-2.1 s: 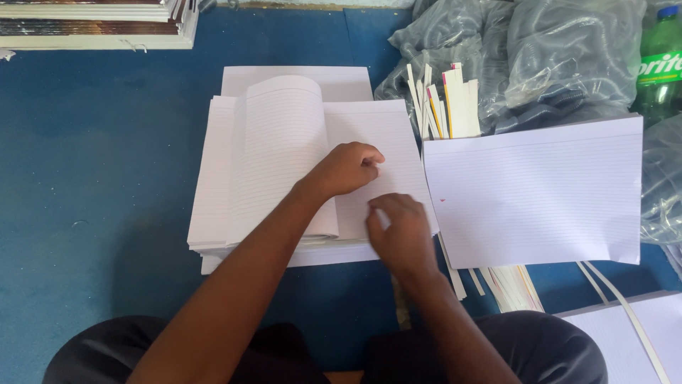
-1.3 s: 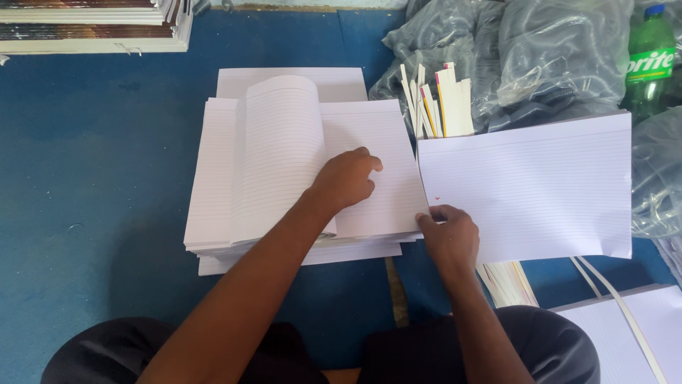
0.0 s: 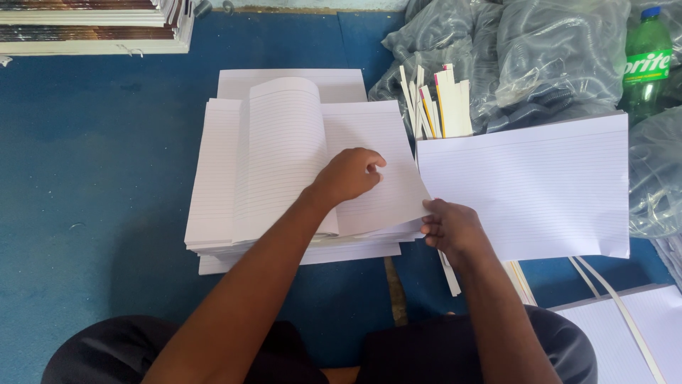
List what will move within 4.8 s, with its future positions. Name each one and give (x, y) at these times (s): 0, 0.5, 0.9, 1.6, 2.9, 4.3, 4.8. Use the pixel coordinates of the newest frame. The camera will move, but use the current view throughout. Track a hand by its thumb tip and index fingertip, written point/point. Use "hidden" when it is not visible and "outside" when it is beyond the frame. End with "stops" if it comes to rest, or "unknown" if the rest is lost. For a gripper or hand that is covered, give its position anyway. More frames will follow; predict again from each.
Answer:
left hand: (379, 177)/(383, 164) (382, 167)/(384, 158) (384, 145)/(380, 152) (355, 110)/(358, 137) (380, 142)/(377, 152) (374, 158)/(360, 118) (374, 136)/(379, 142)
right hand: (426, 202)/(425, 213) (423, 209)/(422, 233) (416, 206)/(424, 218) (399, 233)/(404, 241) (395, 240)/(408, 244) stops

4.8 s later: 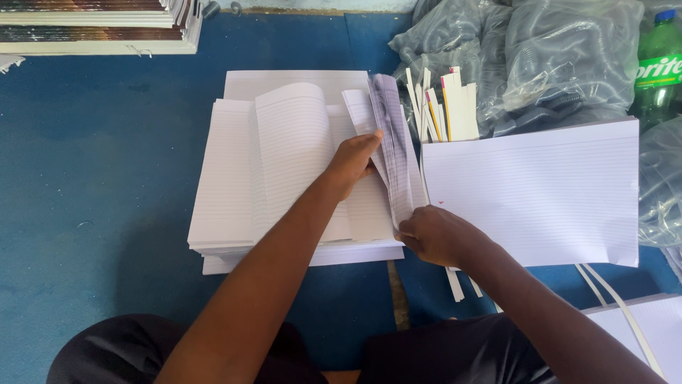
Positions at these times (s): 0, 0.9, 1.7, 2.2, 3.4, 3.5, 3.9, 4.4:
left hand: (380, 135)/(384, 141) (384, 153)/(388, 146) (380, 145)/(386, 139) (388, 147)/(384, 140) (376, 152)/(379, 129) (381, 146)/(379, 130) (392, 148)/(381, 131) (387, 149)/(379, 132)

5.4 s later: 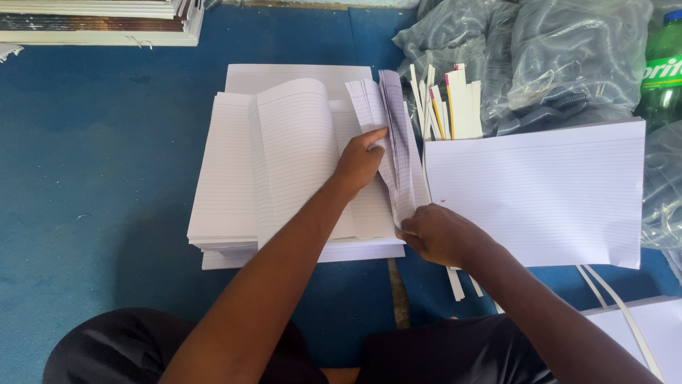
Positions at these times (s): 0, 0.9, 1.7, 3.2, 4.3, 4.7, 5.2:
left hand: (381, 150)/(385, 129) (397, 149)/(387, 133) (395, 150)/(385, 134) (387, 156)/(376, 124) (397, 146)/(391, 136) (395, 147)/(389, 137) (392, 149)/(384, 130)

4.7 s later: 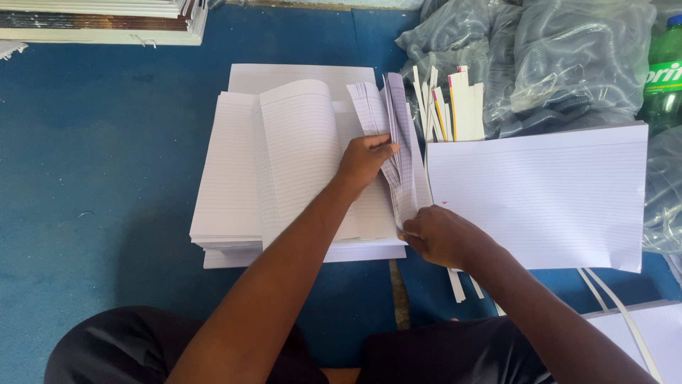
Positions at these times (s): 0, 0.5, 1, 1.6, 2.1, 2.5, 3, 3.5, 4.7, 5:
left hand: (397, 147)/(391, 137) (393, 149)/(386, 130) (389, 148)/(388, 123) (400, 146)/(390, 129) (397, 146)/(387, 128) (390, 148)/(381, 121) (395, 142)/(394, 129) stops

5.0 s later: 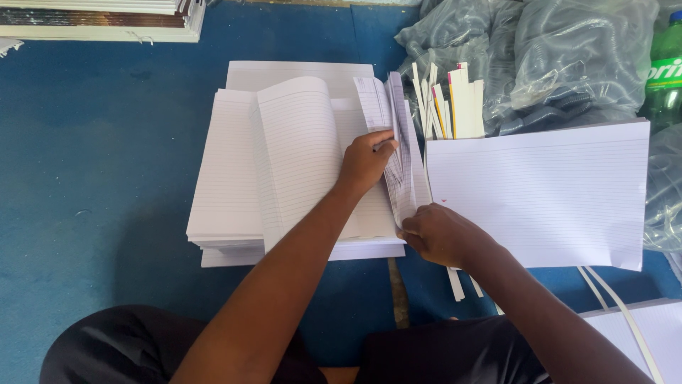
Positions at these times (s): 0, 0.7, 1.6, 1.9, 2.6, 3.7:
sheaf of white lined paper: (334, 160) (331, 162) (322, 162) (322, 162) (313, 162) (315, 165)
left hand: (396, 143)/(393, 131) (387, 139)/(383, 143) (411, 137)/(371, 104) (420, 157)/(390, 122) (462, 214)/(437, 182) (329, 101)/(314, 81)
right hand: (401, 236)/(410, 240) (409, 235)/(448, 239) (408, 187)/(413, 186) (421, 189)/(417, 183) (427, 191)/(418, 186) (427, 176)/(418, 186)

